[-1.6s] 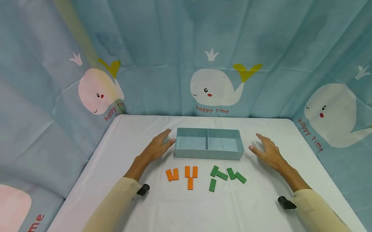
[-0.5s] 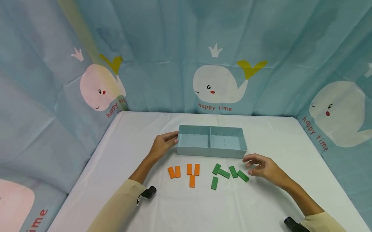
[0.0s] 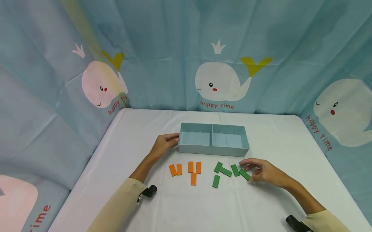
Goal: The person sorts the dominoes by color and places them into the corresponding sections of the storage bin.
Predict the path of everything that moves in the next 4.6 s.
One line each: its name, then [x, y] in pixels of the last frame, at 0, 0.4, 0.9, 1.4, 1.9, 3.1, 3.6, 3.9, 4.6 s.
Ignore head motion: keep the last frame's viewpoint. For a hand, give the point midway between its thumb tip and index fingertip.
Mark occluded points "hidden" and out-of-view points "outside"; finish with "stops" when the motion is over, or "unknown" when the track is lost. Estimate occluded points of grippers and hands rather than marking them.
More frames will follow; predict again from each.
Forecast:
green domino: [245, 175] [245, 174] [245, 174] [244, 174] [242, 173] [240, 161] [235, 155] [231, 153] [220, 147]
right hand: [241, 173] [241, 175] [241, 175] [240, 175] [239, 174] [239, 161] [234, 156] [230, 153] [217, 148]

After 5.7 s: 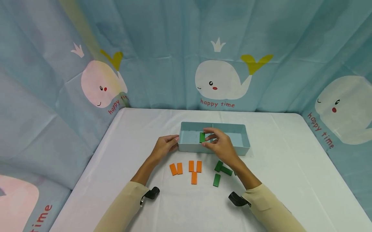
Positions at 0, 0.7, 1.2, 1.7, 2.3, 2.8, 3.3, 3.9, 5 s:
green domino: [202, 137] [197, 135] [195, 132] [192, 132] [190, 133] [188, 136] stops
right hand: [199, 137] [193, 135] [191, 132] [188, 131] [185, 132] [183, 134] [185, 133] [185, 133] [193, 136]

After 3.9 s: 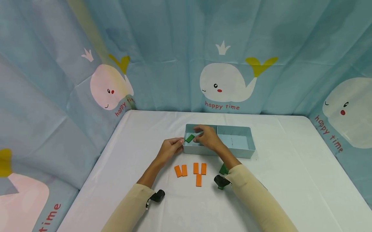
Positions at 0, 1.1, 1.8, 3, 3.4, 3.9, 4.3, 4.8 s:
right hand: [190, 135] [198, 138] [208, 146] [223, 161] [227, 163] [234, 166] [236, 170] [238, 172]

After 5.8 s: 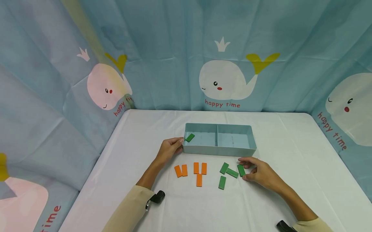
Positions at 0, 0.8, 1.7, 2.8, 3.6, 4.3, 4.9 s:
green domino: [241, 170] [237, 167] [229, 165] [220, 158] [214, 151] [209, 146] [207, 142]
right hand: [237, 170] [234, 168] [226, 166] [217, 159] [211, 152] [205, 147] [203, 143]

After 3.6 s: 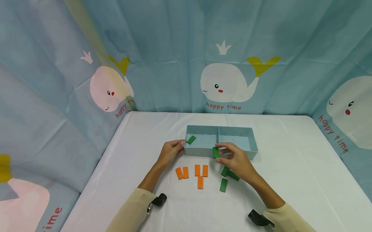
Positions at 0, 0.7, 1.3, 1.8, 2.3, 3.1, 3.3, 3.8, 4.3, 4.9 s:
green domino: [216, 153] [210, 147] [208, 144] [205, 140] [201, 138] [198, 138] [198, 138] [197, 140] [196, 140] [194, 140]
right hand: [212, 154] [207, 149] [204, 145] [201, 141] [197, 138] [194, 138] stops

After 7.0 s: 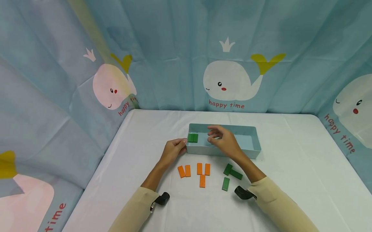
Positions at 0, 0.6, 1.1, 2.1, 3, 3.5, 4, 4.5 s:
right hand: [204, 134] [212, 142] [219, 151] [231, 165] [231, 177] [231, 180] [230, 179] [229, 176]

